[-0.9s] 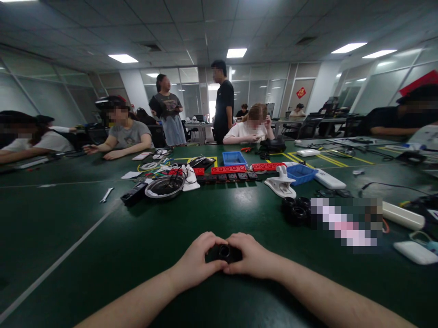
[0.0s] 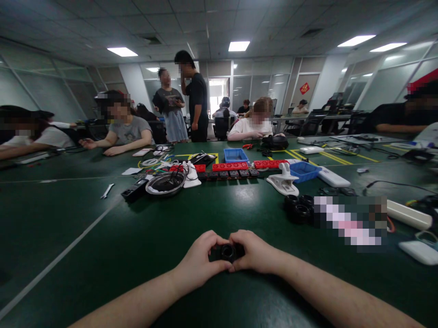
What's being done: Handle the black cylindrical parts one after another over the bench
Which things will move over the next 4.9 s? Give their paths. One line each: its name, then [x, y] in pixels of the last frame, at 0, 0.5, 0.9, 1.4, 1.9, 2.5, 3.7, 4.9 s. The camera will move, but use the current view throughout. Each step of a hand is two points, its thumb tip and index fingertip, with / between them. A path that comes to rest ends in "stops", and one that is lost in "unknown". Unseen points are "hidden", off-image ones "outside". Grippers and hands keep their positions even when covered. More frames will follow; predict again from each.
right hand: [231, 273]/[233, 254] [227, 274]/[225, 251] [234, 270]/[228, 255] [232, 275]/[229, 253] [222, 270]/[227, 248] [233, 267]/[228, 256] [234, 269]/[230, 257] [233, 273]/[228, 257]

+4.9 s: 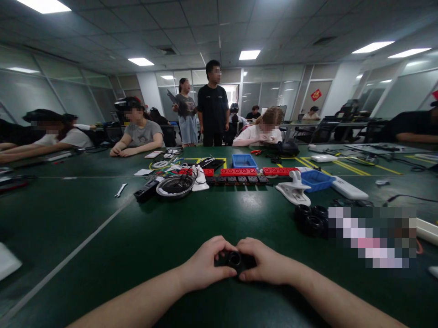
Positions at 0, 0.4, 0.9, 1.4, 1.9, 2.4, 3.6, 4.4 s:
right hand: [241, 283]/[236, 265] [241, 280]/[237, 264] [232, 278]/[240, 262] [237, 287]/[231, 261] [241, 285]/[236, 266] [231, 281]/[240, 263] [241, 280]/[237, 264] [240, 286]/[235, 266]

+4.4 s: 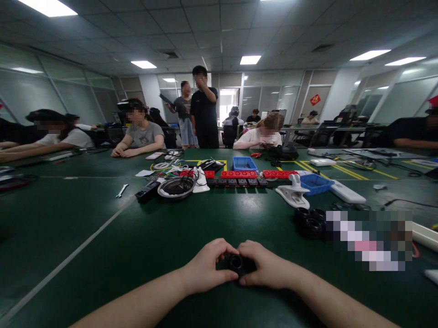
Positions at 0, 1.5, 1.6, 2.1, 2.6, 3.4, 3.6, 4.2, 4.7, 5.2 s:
right hand: [240, 287]/[235, 267] [243, 284]/[235, 268] [243, 283]/[236, 268] [239, 285]/[241, 266] [234, 286]/[234, 261] [238, 284]/[238, 260] [233, 277]/[237, 259] [244, 285]/[235, 266] [232, 276]/[236, 260] [244, 287]/[232, 268]

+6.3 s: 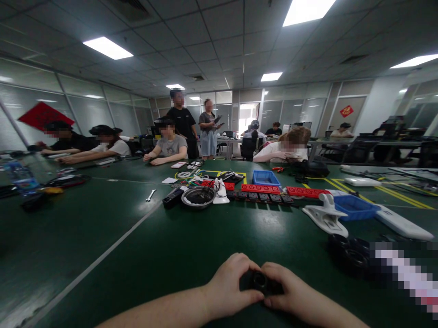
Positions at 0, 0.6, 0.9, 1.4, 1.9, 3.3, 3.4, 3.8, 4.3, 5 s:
left hand: [260, 300]/[262, 276] [261, 301]/[255, 276] [260, 295]/[258, 274] [262, 306]/[262, 279] [259, 297]/[256, 272] [259, 296]/[257, 273] [259, 299]/[260, 275] [258, 306]/[263, 278] [262, 309]/[259, 281] [259, 306]/[261, 281]
right hand: [266, 304]/[259, 291] [257, 303]/[263, 288] [257, 299]/[253, 278] [269, 306]/[260, 290] [256, 296]/[258, 282] [258, 294]/[258, 282] [258, 301]/[256, 281] [267, 306]/[258, 288] [261, 313]/[261, 288] [267, 312]/[257, 290]

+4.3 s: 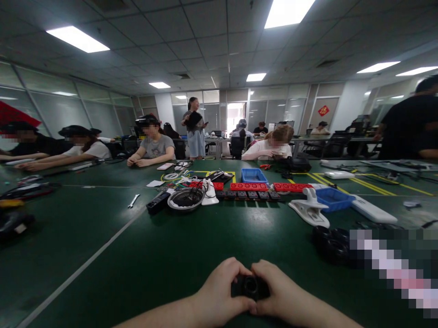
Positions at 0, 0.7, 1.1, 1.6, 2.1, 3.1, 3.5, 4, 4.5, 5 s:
black cylindrical part: [250, 287] [249, 287] [250, 287] [252, 287] [249, 286] [250, 284] [250, 284] [245, 279] [248, 283] [248, 283]
left hand: [252, 311]/[250, 282] [250, 309]/[251, 282] [252, 312]/[251, 282] [249, 309]/[250, 279] [250, 308]/[253, 282] [251, 299]/[255, 276] [249, 301]/[254, 277] [248, 291]/[245, 276] stops
right hand: [252, 315]/[252, 289] [257, 313]/[247, 292] [257, 314]/[249, 291] [252, 314]/[245, 286] [258, 314]/[250, 290] [259, 317]/[246, 284] [258, 312]/[250, 290] [246, 298]/[251, 283] [256, 311]/[251, 289] [257, 310]/[254, 289]

